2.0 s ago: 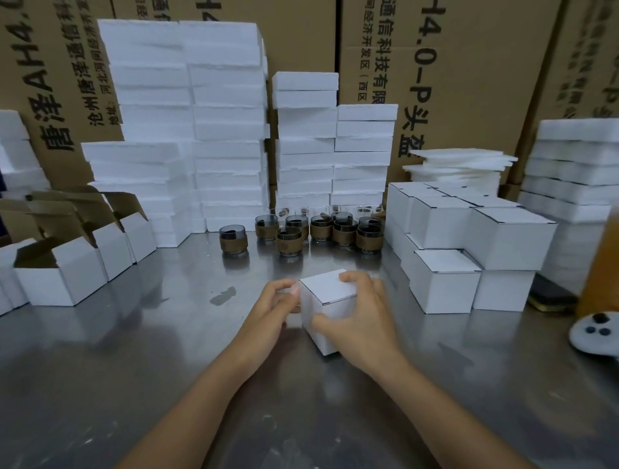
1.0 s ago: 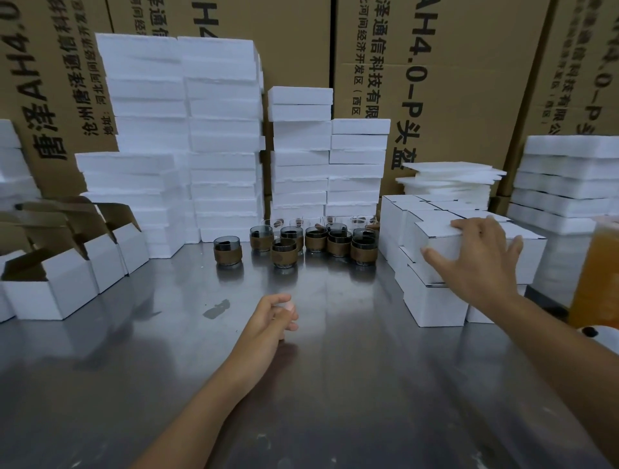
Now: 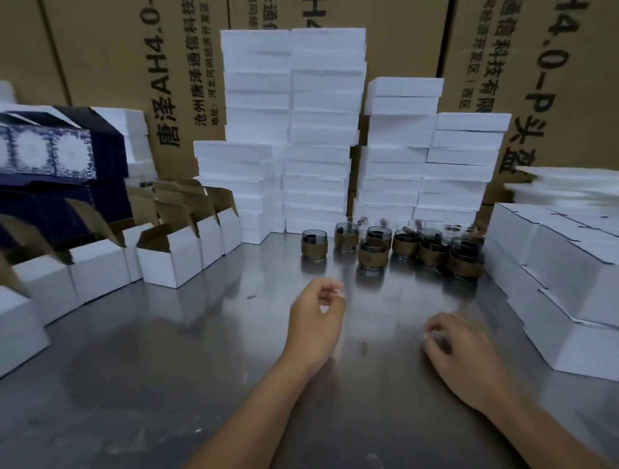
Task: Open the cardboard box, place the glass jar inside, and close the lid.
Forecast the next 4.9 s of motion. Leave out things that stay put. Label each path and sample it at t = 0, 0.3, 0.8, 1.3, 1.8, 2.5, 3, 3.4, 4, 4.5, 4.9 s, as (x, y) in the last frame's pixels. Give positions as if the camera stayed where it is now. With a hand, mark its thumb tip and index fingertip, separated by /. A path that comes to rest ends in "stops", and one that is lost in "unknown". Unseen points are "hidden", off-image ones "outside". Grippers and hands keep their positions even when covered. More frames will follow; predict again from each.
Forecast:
white cardboard box: (169, 254) (169, 254) (165, 260) (354, 262) (433, 293) (439, 288) (443, 290) (455, 282) stops
glass jar with brown sleeve: (372, 254) (372, 254) (372, 254) (372, 254) (372, 254) (372, 254) (357, 268) (383, 277) (418, 325) (429, 318) (438, 304)
left hand: (337, 292)/(345, 286) (205, 255)/(193, 244) (181, 262)/(170, 256) (366, 271)/(362, 267) (431, 295)/(429, 282) (366, 264)/(364, 241) (367, 271)/(360, 271) (399, 275)/(364, 235) (436, 326)/(420, 302) (418, 309)/(416, 299) (411, 301)/(424, 289)
right hand: (424, 339)/(422, 336) (418, 337)/(419, 342) (417, 334)/(418, 339) (412, 328)/(415, 303) (420, 311)/(435, 280) (411, 318)/(437, 277) (415, 315)/(443, 277) (425, 314)/(459, 278) (441, 305)/(430, 295) (433, 316)/(431, 290) (458, 290)/(434, 291)

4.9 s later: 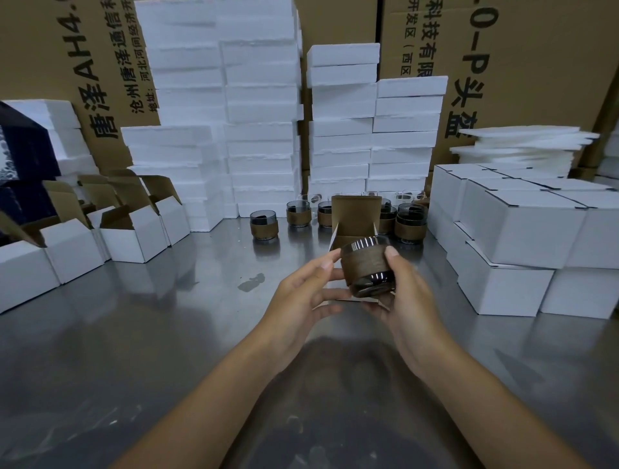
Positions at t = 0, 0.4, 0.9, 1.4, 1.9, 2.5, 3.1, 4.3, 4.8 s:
white cardboard box: (354, 230) (354, 230) (354, 230) (354, 230) (354, 230) (354, 230) (354, 230) (354, 254) (359, 286)
glass jar with brown sleeve: (368, 266) (372, 266) (365, 271) (359, 277) (352, 275) (356, 277) (371, 278) (372, 253) (367, 254)
left hand: (334, 264)/(351, 252) (337, 268)/(351, 252) (333, 263)/(358, 263) (329, 262)/(354, 261) (331, 279)/(342, 242) (338, 268)/(342, 251) (333, 266)/(359, 265) (350, 272)/(350, 245) (345, 277)/(340, 267)
right hand: (384, 249)/(366, 254) (389, 248)/(367, 252) (356, 270)/(374, 243) (325, 293)/(367, 243) (328, 306)/(357, 247) (327, 301)/(361, 251) (376, 252)/(365, 259) (344, 273)/(387, 231) (343, 270)/(384, 230)

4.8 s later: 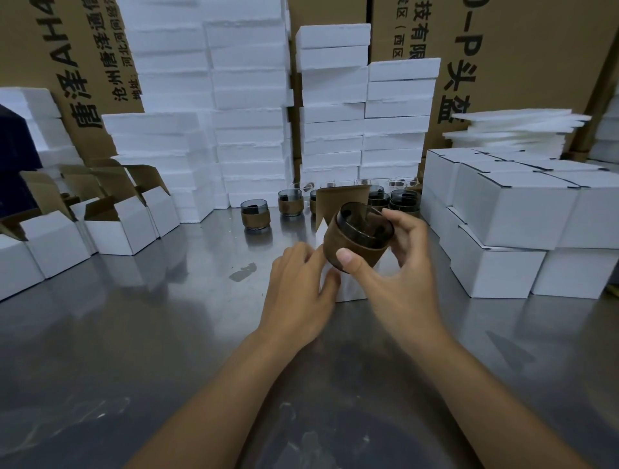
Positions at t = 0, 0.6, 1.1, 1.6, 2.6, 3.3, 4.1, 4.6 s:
white cardboard box: (350, 271) (362, 290) (359, 290) (357, 285) (361, 289) (350, 292) (349, 289) (404, 304)
glass jar with brown sleeve: (358, 238) (374, 238) (364, 243) (354, 264) (361, 274) hidden hidden hidden
left hand: (337, 264)/(333, 254) (357, 272)/(345, 282) (353, 276)/(342, 280) (359, 278)/(354, 256) (343, 262)/(332, 238) (332, 249)/(331, 251) (317, 251)/(337, 253) (319, 263)/(327, 256)
right hand: (334, 256)/(375, 214) (350, 251)/(383, 211) (349, 260)/(357, 255) (354, 259)/(350, 276) (384, 253)/(373, 244) (359, 251)/(361, 249) (331, 277)/(358, 265) (391, 308)/(416, 268)

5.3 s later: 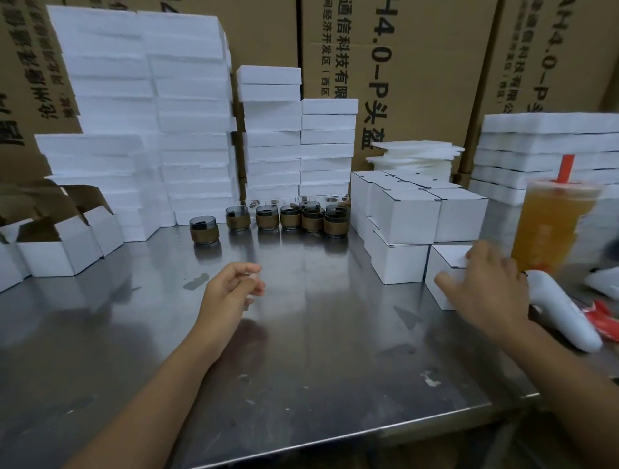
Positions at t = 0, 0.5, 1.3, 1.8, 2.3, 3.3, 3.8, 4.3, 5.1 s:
white cardboard box: (58, 248) (58, 248) (58, 248) (59, 245) (112, 236) (251, 255) (264, 252) (261, 239) (253, 225)
glass jar with brown sleeve: (204, 230) (204, 230) (204, 230) (204, 230) (204, 230) (204, 230) (204, 230) (204, 230) (205, 247)
left hand: (253, 275)/(262, 268) (254, 276)/(262, 271) (194, 252)/(198, 243) (64, 250)/(38, 236) (123, 241)/(118, 235) (251, 249)/(231, 235) (246, 248)/(247, 251) (200, 229)/(197, 216) (216, 245)/(205, 239)
right hand: (442, 273)/(471, 260) (320, 284)/(321, 266) (269, 291)/(264, 289) (269, 295)/(267, 289) (268, 285)/(270, 285) (261, 279)/(282, 242) (261, 284)/(292, 241) (259, 291)/(297, 238) (258, 285)/(292, 236)

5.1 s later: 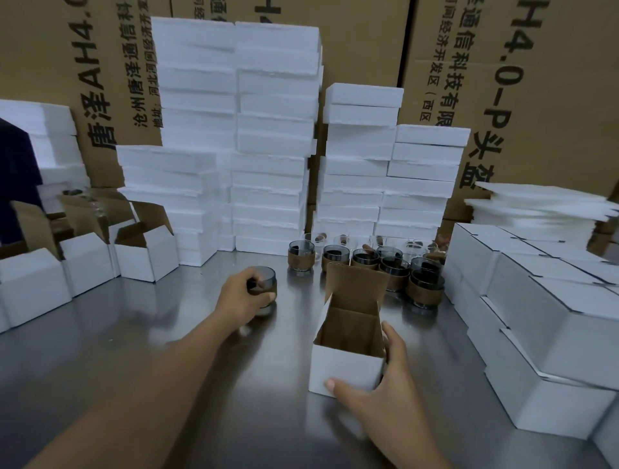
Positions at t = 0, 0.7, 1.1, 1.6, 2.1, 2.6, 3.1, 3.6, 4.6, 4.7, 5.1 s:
white cardboard box: (348, 353) (371, 387) stops
glass jar with brown sleeve: (259, 289) (322, 347) (331, 374) (353, 361) (354, 363) (371, 351) (365, 360) (355, 378) (348, 378) (347, 376) (365, 358)
left hand: (272, 294)/(261, 286) (344, 375)/(319, 317) (354, 392)/(335, 345) (336, 376)/(338, 341) (336, 381)/(334, 343) (341, 386)/(345, 339) (328, 366)/(345, 338) (320, 361)/(357, 369) (318, 360)/(333, 339) (318, 358)/(335, 339) (319, 359)/(340, 339)
right hand: (321, 385)/(376, 314) (364, 379)/(412, 338) (309, 437)/(346, 347) (323, 389)/(362, 350) (346, 371)/(354, 343) (398, 347)/(366, 350) (355, 364)/(374, 340) (313, 405)/(364, 352) (318, 415)/(351, 354) (317, 413)/(348, 347) (361, 360)/(372, 340)

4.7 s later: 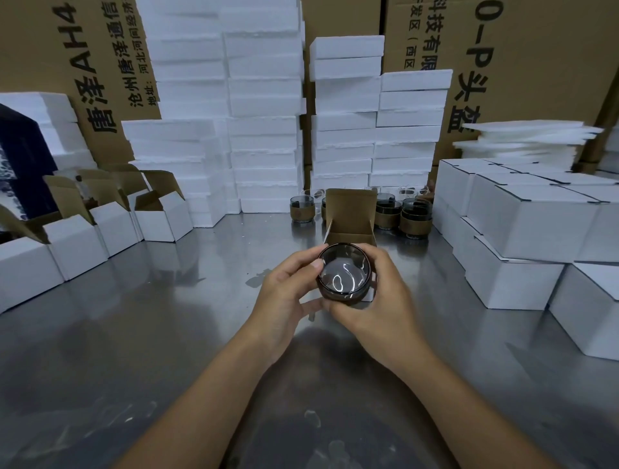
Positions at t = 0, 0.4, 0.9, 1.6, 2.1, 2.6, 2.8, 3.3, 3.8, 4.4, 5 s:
white cardboard box: (349, 234) (349, 234) (349, 234) (349, 234) (349, 275) (357, 284) (361, 293) stops
glass jar with brown sleeve: (344, 274) (357, 258) (364, 258) (356, 260) (362, 246) (366, 240) (369, 238) (362, 247) (359, 267) (361, 277) (361, 277)
left hand: (319, 261)/(332, 247) (320, 257)/(336, 246) (329, 262)/(344, 245) (323, 254)/(338, 237) (336, 270)/(340, 249) (343, 272)/(345, 267) (346, 274)/(351, 279) (346, 281)/(348, 283) (356, 287)/(345, 285) (331, 259)/(326, 231) (338, 266)/(323, 241)
right hand: (323, 300)/(342, 247) (352, 254)/(362, 244) (378, 240)/(357, 248) (331, 279)/(369, 242) (337, 272)/(375, 222) (341, 262)/(378, 216) (346, 259)/(384, 213) (346, 273)/(363, 258) (356, 270)/(358, 277) (392, 244)/(390, 229) (369, 271)/(380, 233)

